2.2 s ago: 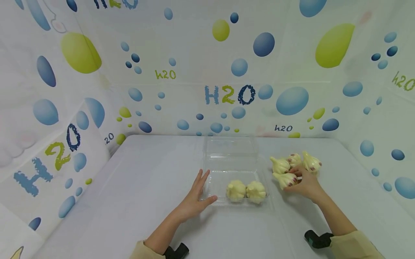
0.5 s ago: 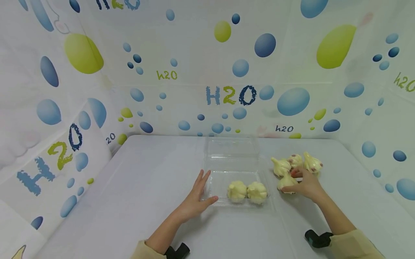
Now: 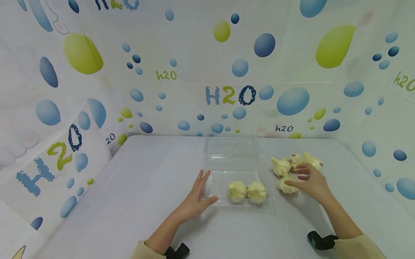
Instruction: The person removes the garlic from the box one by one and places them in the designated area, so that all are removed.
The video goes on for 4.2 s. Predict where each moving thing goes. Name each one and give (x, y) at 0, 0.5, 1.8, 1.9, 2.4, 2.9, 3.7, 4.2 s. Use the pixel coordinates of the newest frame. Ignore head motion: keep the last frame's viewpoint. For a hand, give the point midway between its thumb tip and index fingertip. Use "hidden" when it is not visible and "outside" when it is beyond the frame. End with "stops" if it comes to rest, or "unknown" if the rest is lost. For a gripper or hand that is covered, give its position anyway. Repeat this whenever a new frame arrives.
right hand: (285, 175) (287, 168) (257, 168) (254, 169) (243, 171) (234, 175) (227, 182) (227, 188)

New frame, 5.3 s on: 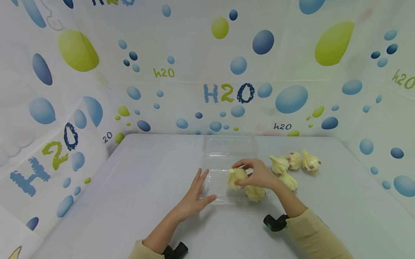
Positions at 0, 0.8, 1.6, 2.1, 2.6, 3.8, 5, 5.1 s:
white garlic bulb: (237, 178) (254, 171) (276, 165) (289, 165) (302, 164) (306, 172) (302, 178) (302, 178)
right hand: (228, 176) (246, 167) (269, 162) (283, 161) (299, 161) (301, 167) (296, 173) (296, 173)

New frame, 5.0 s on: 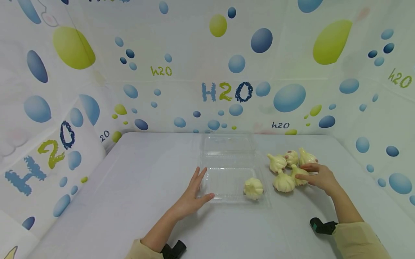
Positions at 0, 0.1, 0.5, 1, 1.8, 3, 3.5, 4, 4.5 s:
white garlic bulb: (254, 189) (254, 189) (254, 189) (254, 189) (254, 189) (254, 189) (254, 189) (252, 189) (245, 189)
right hand: (293, 172) (293, 171) (297, 169) (300, 164) (289, 161) (257, 172) (245, 177) (238, 181) (235, 184)

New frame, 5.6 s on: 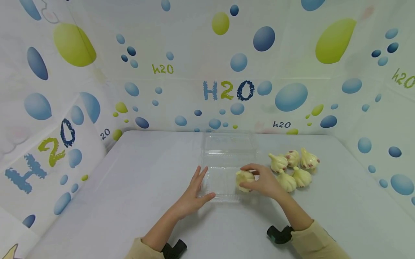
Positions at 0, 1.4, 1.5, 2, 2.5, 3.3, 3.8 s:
white garlic bulb: (245, 181) (277, 168) (281, 168) (300, 165) (314, 164) (324, 170) (321, 173)
right hand: (235, 177) (270, 163) (273, 163) (294, 160) (310, 161) (319, 164) (316, 168)

